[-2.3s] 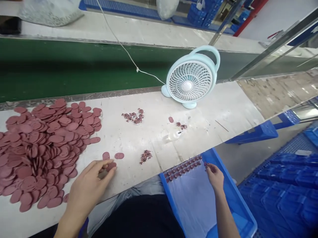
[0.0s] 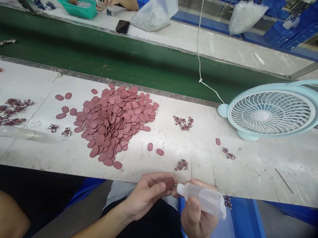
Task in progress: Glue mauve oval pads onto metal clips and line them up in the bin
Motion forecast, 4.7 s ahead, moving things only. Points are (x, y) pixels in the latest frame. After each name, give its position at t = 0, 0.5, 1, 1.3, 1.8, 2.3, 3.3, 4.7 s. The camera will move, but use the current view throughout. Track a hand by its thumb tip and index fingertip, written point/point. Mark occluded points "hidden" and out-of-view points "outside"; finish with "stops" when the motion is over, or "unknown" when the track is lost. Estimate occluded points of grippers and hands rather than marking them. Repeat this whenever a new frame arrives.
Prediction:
clear glue bottle: (204, 199) (205, 201) (218, 173) (222, 163) (225, 164) stops
mauve oval pad: (169, 183) (169, 183) (169, 184) (165, 180) (162, 176) (161, 178) (171, 182) (186, 210)
mauve oval pad: (160, 152) (160, 152) (160, 152) (160, 152) (160, 152) (160, 152) (160, 152) (162, 159)
metal clip: hidden hidden hidden hidden (181, 162) (193, 158) (174, 180) (186, 209)
left hand: (167, 183)/(173, 176) (166, 184)/(172, 177) (166, 183)/(172, 176) (163, 180)/(169, 174) (159, 176)/(165, 170) (160, 177)/(165, 172) (168, 182)/(167, 189) (168, 166)/(166, 164)

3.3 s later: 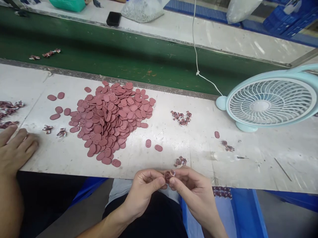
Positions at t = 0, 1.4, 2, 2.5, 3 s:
mauve oval pad: (168, 177) (187, 203) (187, 200) stops
mauve oval pad: (158, 148) (169, 158) (186, 192) (194, 202) (202, 211)
metal clip: (171, 175) (187, 202) stops
blue plastic bin: (224, 216) (224, 216) (224, 216) (237, 231) outside
left hand: (166, 178)/(165, 184) (167, 162)/(165, 160) (178, 196)/(180, 194) unknown
right hand: (171, 180)/(170, 175) (184, 202)/(183, 203) (204, 207)/(202, 207) unknown

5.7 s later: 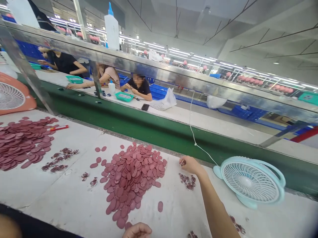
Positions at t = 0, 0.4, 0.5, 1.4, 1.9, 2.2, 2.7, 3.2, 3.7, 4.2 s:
bunch of metal clips: (182, 163) (188, 182) stops
right hand: (178, 162)/(178, 160) (201, 203)/(197, 195) (214, 233)/(209, 227) outside outside outside outside outside outside outside

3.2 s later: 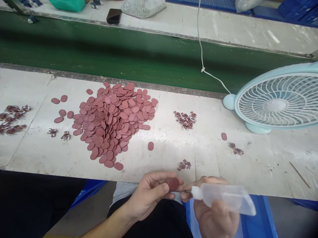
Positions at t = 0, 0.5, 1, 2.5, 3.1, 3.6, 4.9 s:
clear glue bottle: (225, 198) (244, 188) (216, 205) (228, 157) stops
mauve oval pad: (172, 184) (171, 181) (172, 183) (170, 183) (173, 185) (174, 182) (194, 193)
metal clip: hidden hidden hidden (177, 189) (177, 183) (176, 179) (194, 193)
left hand: (170, 185)/(176, 175) (168, 186)/(173, 173) (169, 188)/(174, 174) (168, 189)/(170, 174) (173, 191)/(171, 185) (173, 187)/(172, 192) (159, 152)/(155, 146)
right hand: (224, 194)/(210, 180) (247, 186)/(228, 174) (200, 204)/(198, 182) (184, 191)/(181, 185) (178, 188)/(171, 181) (177, 185)/(170, 178) (196, 193)/(195, 191)

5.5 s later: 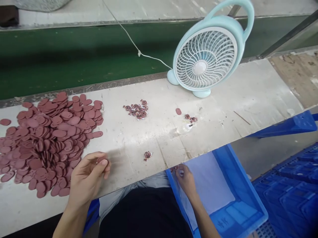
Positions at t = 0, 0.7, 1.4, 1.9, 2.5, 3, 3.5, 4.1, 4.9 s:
clear glue bottle: (181, 130) (183, 134) (153, 169) (154, 178) (153, 179) (150, 178) (151, 182) (179, 136) (178, 136)
mauve oval pad: (102, 161) (116, 181) (105, 186) (106, 188) (108, 186) (107, 186) (112, 185) (109, 180) (107, 184)
metal clip: (147, 155) (147, 155) (147, 155) (147, 155) (147, 155) (147, 155) (147, 155) (147, 155) (143, 165)
left hand: (105, 161)/(104, 156) (117, 185)/(122, 173) (113, 189)/(119, 168) (110, 191)/(120, 173) (110, 190)/(120, 173) (109, 190)/(120, 173) (112, 187)/(123, 173) (110, 183)/(113, 170) (108, 191)/(111, 175)
right hand: (176, 168)/(178, 166) (184, 131)/(173, 127) (139, 177)/(133, 167) (135, 183)/(132, 172) (135, 185)/(132, 173) (134, 183)/(131, 171) (134, 185)/(131, 172) (182, 131)/(178, 130) (139, 169)/(133, 165)

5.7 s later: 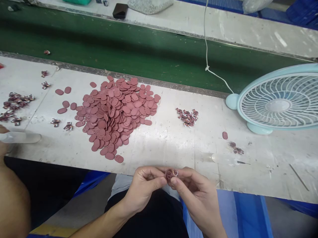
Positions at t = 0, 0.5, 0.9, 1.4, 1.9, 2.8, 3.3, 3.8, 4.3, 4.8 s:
clear glue bottle: (224, 159) (224, 159) (224, 159) (224, 159) (224, 159) (224, 159) (227, 175) (218, 183) (216, 201) (214, 201)
mauve oval pad: (170, 176) (179, 171) (192, 180) (226, 197) (191, 196) (214, 206) hidden hidden hidden hidden
mauve oval pad: hidden hidden hidden hidden hidden (165, 168) (175, 182) (179, 183) (177, 185) (175, 185)
metal clip: (173, 174) (184, 168) (198, 179) (230, 199) (192, 197) (214, 206) hidden hidden hidden hidden
handful of mauve oval pads: hidden hidden (133, 112) (149, 143) (153, 148) (148, 148) stops
left hand: (169, 181)/(166, 182) (163, 169)/(169, 167) (145, 122)/(145, 111) (154, 154)/(163, 145) (165, 153)/(167, 146) (164, 169)/(164, 159) (173, 189)/(176, 172) (177, 185)/(176, 179) (175, 189)/(178, 177) (173, 187)/(175, 176)
right hand: (173, 180)/(171, 174) (186, 169)/(182, 166) (202, 178)/(195, 175) (232, 202)/(226, 193) (194, 200)/(191, 195) (243, 210)/(221, 212) (238, 175)/(219, 167) (222, 187)/(204, 175) (203, 194)/(205, 184) (201, 195)/(202, 183)

